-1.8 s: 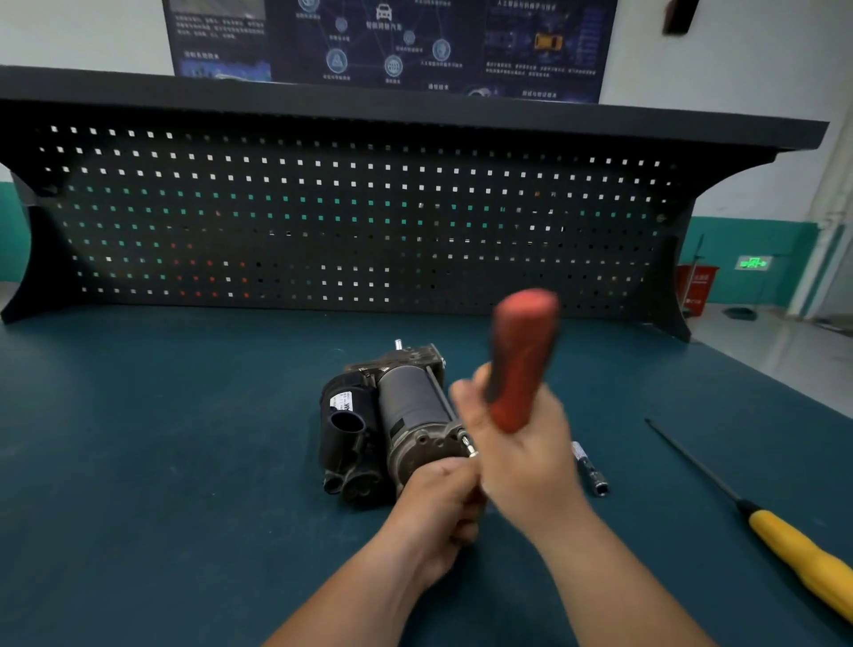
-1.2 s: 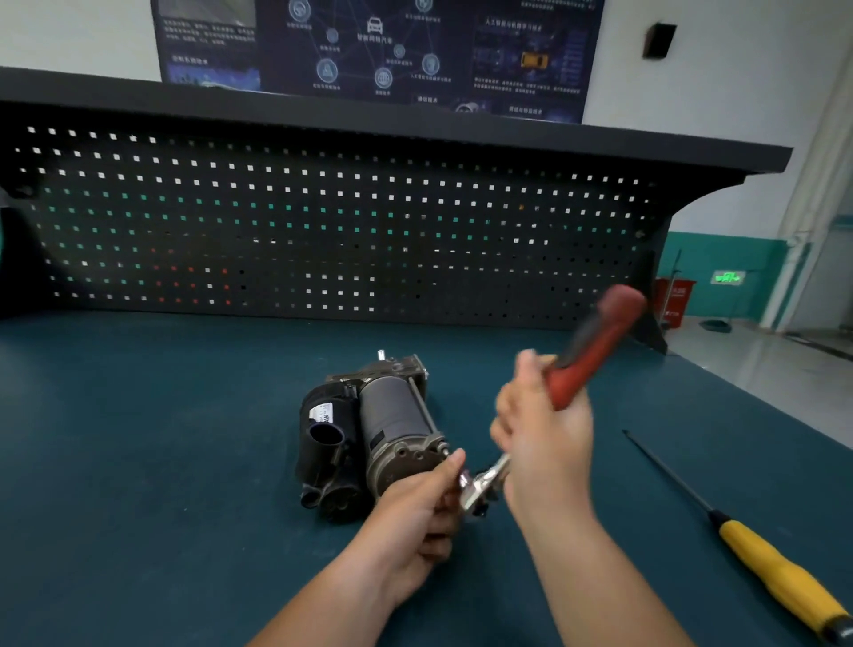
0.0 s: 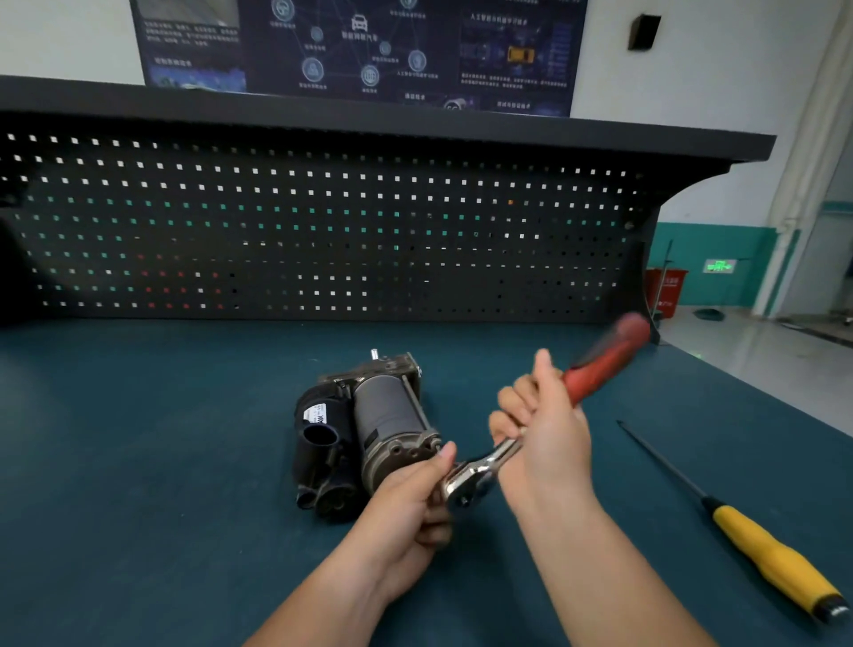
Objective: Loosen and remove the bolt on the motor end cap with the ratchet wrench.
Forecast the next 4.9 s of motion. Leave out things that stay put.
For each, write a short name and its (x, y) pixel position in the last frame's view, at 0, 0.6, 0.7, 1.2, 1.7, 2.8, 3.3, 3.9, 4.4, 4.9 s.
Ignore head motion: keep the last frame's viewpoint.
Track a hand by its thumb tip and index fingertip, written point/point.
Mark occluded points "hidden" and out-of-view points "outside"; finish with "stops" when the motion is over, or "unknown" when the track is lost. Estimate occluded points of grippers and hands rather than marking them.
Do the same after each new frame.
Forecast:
ratchet wrench with red and black handle: (573, 388) (521, 392) (576, 390) (497, 409) (557, 380) (584, 399) (478, 420) (479, 417) (569, 384) (569, 418)
left hand: (463, 448)/(444, 482) (467, 463)/(447, 494) (468, 447)/(444, 492) (470, 472)/(455, 500) (470, 454)/(459, 502) (460, 443)/(446, 478) (460, 474)/(460, 498) (459, 473)/(463, 503) (462, 450)/(456, 506) (460, 438)/(471, 473)
right hand: (533, 349)/(544, 380) (465, 348)/(474, 379) (542, 351)/(549, 382) (429, 392)/(444, 419) (513, 343)/(529, 370) (554, 356)/(552, 387) (419, 396)/(431, 434) (417, 397)/(447, 453) (527, 349)/(543, 390) (554, 370)/(561, 406)

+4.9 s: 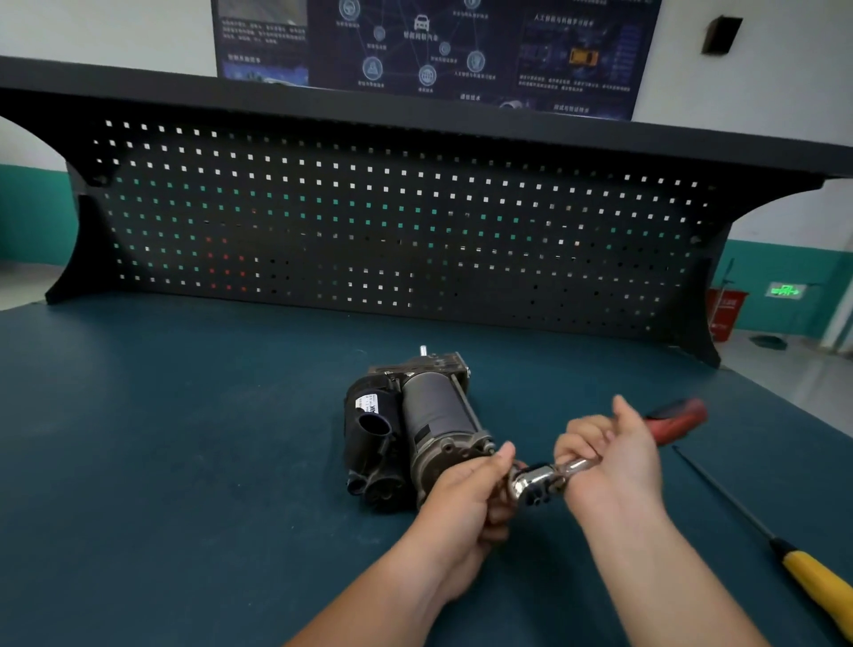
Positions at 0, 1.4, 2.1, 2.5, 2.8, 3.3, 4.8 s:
ratchet wrench with red and black handle: (633, 436) (637, 439) (638, 428) (516, 444) (637, 428) (565, 420) (609, 401)
left hand: (514, 443)/(526, 481) (513, 452)/(506, 496) (521, 455)/(513, 486) (523, 484)/(536, 498) (519, 450)/(509, 496) (531, 473)/(518, 500) (525, 474)/(521, 516)
right hand: (619, 385)/(626, 423) (616, 384)/(627, 423) (610, 379)/(624, 421) (447, 436)/(475, 477) (615, 378)/(625, 418) (494, 384)/(508, 429) (525, 369)/(559, 417)

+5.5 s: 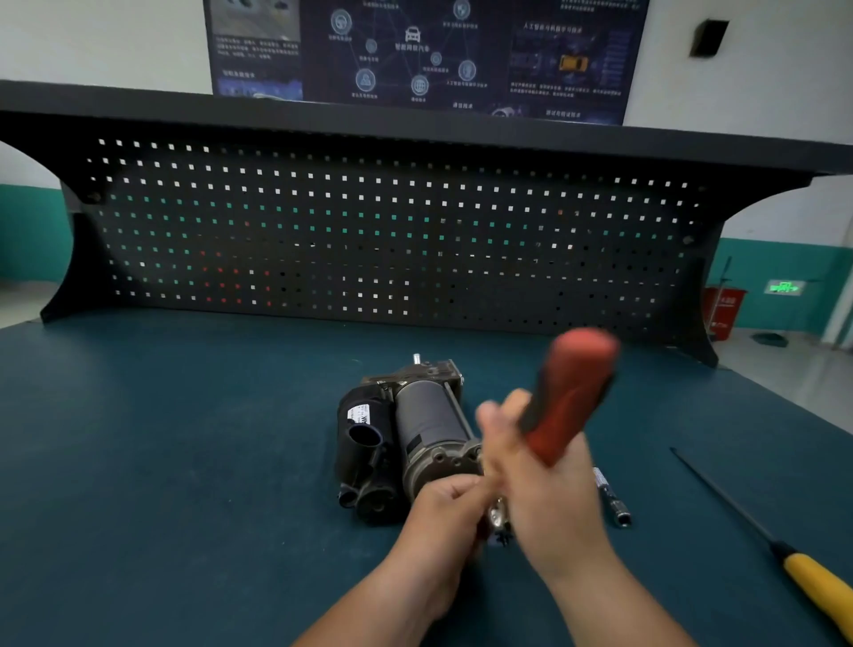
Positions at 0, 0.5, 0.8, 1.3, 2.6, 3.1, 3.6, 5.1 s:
ratchet wrench with red and black handle: (549, 438) (628, 403) (554, 433) (569, 425) (619, 404) (634, 434) (605, 410) (454, 363)
left hand: (511, 483)/(518, 510) (516, 462)/(488, 514) (506, 491)/(504, 532) (508, 479)/(500, 529) (514, 474)/(512, 526) (507, 458)/(505, 504) (516, 471)/(515, 527) (493, 493)/(480, 506)
right hand: (475, 409)/(492, 455) (582, 356)/(598, 411) (482, 406)/(499, 450) (502, 388)/(514, 432) (573, 355)/(585, 398) (622, 379)/(618, 417) (631, 372)/(605, 340) (392, 329)/(414, 378)

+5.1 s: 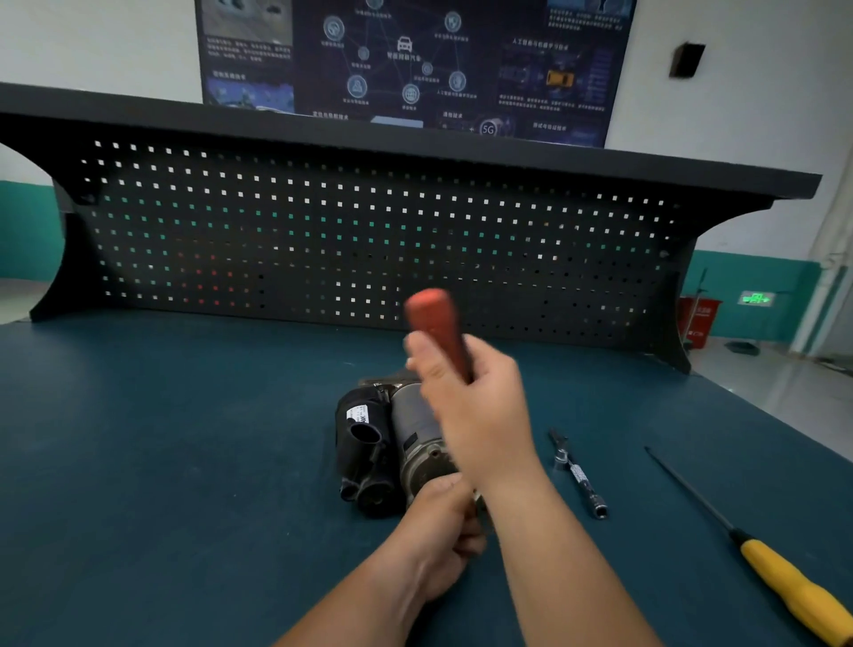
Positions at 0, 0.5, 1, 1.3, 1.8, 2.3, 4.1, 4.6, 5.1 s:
ratchet wrench with red and black handle: (454, 365) (584, 391) (574, 377) (616, 415) (603, 406) (446, 386) (356, 460) (612, 405) (487, 409)
left hand: (484, 486)/(473, 496) (497, 465)/(483, 511) (492, 477)/(481, 498) (497, 462)/(481, 499) (496, 469)/(493, 501) (483, 485)/(487, 501) unknown
right hand: (402, 335)/(418, 378) (615, 316)/(571, 355) (517, 330)/(525, 357) (621, 350)/(621, 380) (564, 363)/(589, 370) (410, 395)/(413, 382) (332, 458)/(327, 428) (576, 373)/(604, 374) (441, 397)/(446, 372)

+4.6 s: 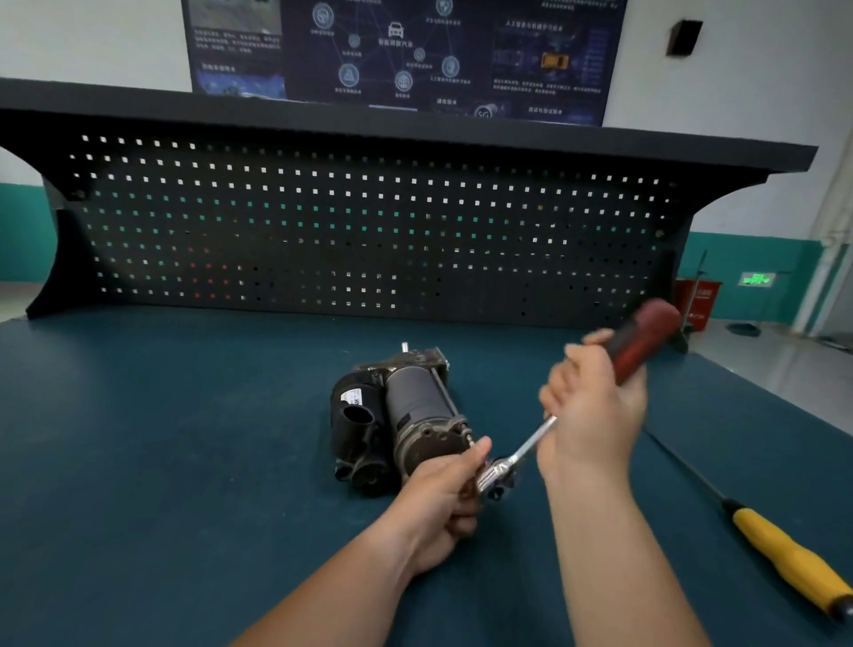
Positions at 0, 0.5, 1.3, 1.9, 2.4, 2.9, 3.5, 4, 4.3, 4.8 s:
ratchet wrench with red and black handle: (600, 378) (472, 382) (582, 360) (588, 372) (520, 381) (487, 387) (577, 368) (451, 418) (585, 372) (566, 363)
left hand: (491, 440)/(484, 482) (486, 478)/(482, 493) (484, 477)/(495, 450) (496, 453)/(475, 492) (492, 461)/(469, 474) (484, 464)/(478, 480) (500, 451)/(472, 486) (465, 403)/(468, 387) (497, 442)/(474, 493) (500, 440)/(483, 491)
right hand: (564, 348)/(591, 346) (426, 372)/(430, 346) (540, 322)/(557, 322) (591, 307)/(589, 336) (480, 364)/(494, 352) (435, 375)/(450, 355) (557, 322)/(581, 319) (399, 422)/(407, 393) (573, 323)/(578, 335) (536, 319)/(552, 311)

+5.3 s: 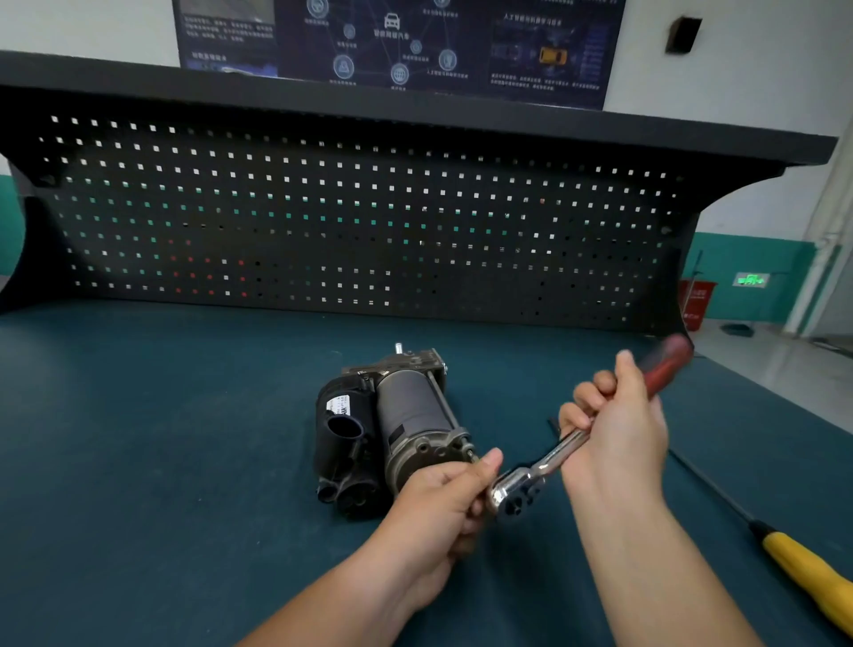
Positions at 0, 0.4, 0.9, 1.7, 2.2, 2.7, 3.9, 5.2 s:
ratchet wrench with red and black handle: (606, 411) (579, 383) (609, 419) (608, 418) (528, 418) (616, 388) (616, 403) (611, 403)
left hand: (502, 452)/(485, 512) (512, 475)/(484, 522) (501, 454)/(485, 515) (503, 460)/(481, 516) (503, 485)/(492, 521) (512, 469)/(497, 520) (499, 455)/(484, 517) (501, 458)/(478, 511)
right hand: (618, 349)/(620, 363) (526, 339)/(552, 326) (622, 355)/(623, 371) (628, 354)/(628, 369) (464, 403)/(477, 373) (601, 326)/(612, 337) (624, 334)/(627, 347) (617, 336)/(629, 335)

